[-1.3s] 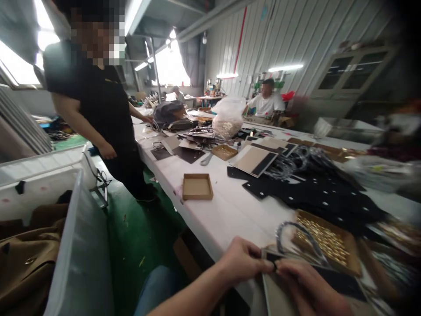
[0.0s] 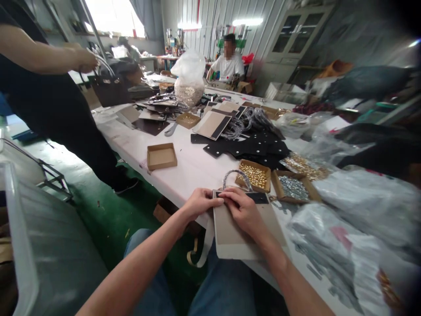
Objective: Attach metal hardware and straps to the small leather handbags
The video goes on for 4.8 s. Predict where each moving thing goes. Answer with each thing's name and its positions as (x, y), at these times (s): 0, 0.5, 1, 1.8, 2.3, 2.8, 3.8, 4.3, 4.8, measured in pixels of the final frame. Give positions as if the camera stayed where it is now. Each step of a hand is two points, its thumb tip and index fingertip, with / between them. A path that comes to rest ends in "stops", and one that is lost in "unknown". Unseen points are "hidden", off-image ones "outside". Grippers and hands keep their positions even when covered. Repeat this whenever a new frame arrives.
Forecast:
beige handbag panel with black trim and handle: (245, 225) (233, 210) (249, 216) (251, 231) (255, 230) (252, 228) (240, 228) (237, 229) (237, 229)
dark metal pliers: hidden hidden hidden outside hidden hidden (235, 199) (228, 198) (225, 196)
left hand: (229, 205)/(224, 208) (235, 208)/(221, 205) (231, 210)/(222, 204) (233, 208)/(225, 207) (228, 206)/(217, 205) (225, 205)/(219, 206) (224, 205)/(216, 206) stops

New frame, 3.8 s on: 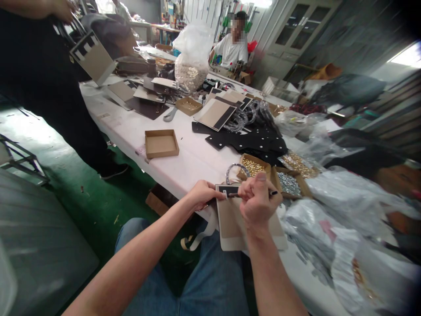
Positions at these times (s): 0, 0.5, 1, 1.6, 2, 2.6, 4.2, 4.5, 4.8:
beige handbag panel with black trim and handle: (245, 219) (240, 220) (241, 220) (241, 218) (240, 219) (237, 218) stops
dark metal pliers: (251, 194) (239, 191) (232, 189) (238, 207) (228, 183) (231, 203) (216, 179) (215, 191) (225, 193)
right hand: (260, 173)/(253, 194) (253, 173)/(247, 194) (240, 169)/(238, 190) (257, 195)/(248, 215) (225, 154)/(228, 170) (253, 184)/(246, 207) (221, 152)/(225, 169) (225, 164)/(225, 184) (238, 165)/(238, 187)

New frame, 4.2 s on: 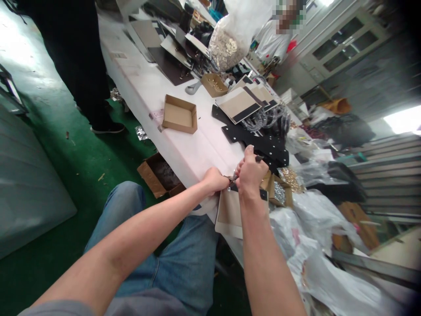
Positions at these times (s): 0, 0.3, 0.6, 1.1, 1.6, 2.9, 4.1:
beige handbag panel with black trim and handle: (237, 209) (236, 209) (238, 209) (237, 211) (239, 212) (245, 211) (258, 218)
dark metal pliers: (245, 169) (249, 180) (261, 184) (249, 186) (250, 183) (264, 255) (263, 253)
left hand: (234, 185)/(227, 184) (232, 188)/(224, 187) (229, 187)/(224, 186) (226, 189)/(225, 188) (228, 190)/(226, 189) (241, 188)/(231, 182) (251, 195)/(241, 186)
right hand: (252, 144)/(247, 162) (258, 158)/(246, 176) (276, 163)/(261, 183) (261, 169)/(246, 186) (265, 165)/(251, 183) (278, 259)/(282, 258) (290, 214)/(283, 201)

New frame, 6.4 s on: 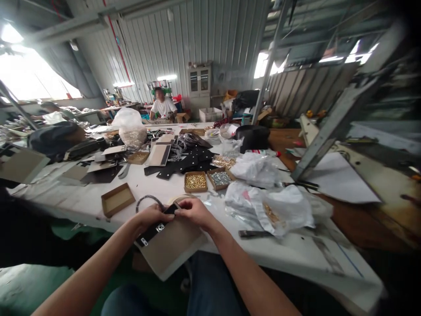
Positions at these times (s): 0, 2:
right hand: (173, 213)/(174, 210) (182, 220)/(175, 216)

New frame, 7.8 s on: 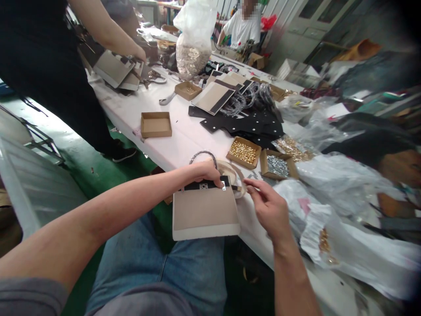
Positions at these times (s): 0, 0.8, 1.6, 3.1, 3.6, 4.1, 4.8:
dark metal pliers: hidden (350, 227) (241, 178) (247, 196) (243, 182) (241, 175) (237, 188)
right hand: (250, 190)/(246, 185) (372, 227)/(336, 206) (248, 159)/(240, 180) (280, 189)/(257, 203) (257, 161)/(246, 183) (246, 148)/(243, 170) (256, 169)/(241, 190)

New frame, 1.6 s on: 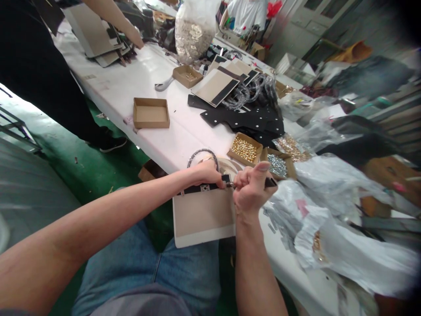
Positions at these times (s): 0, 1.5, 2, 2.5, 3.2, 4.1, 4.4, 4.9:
dark metal pliers: (253, 183) (257, 203) (253, 187) (250, 178) (248, 195) (235, 159) (229, 158) (235, 168)
right hand: (264, 163)/(250, 184) (299, 200)/(266, 211) (273, 165)/(256, 188) (260, 149)/(253, 173) (276, 176)/(252, 196) (226, 127)/(232, 145) (217, 129)/(225, 145) (237, 139)/(234, 161)

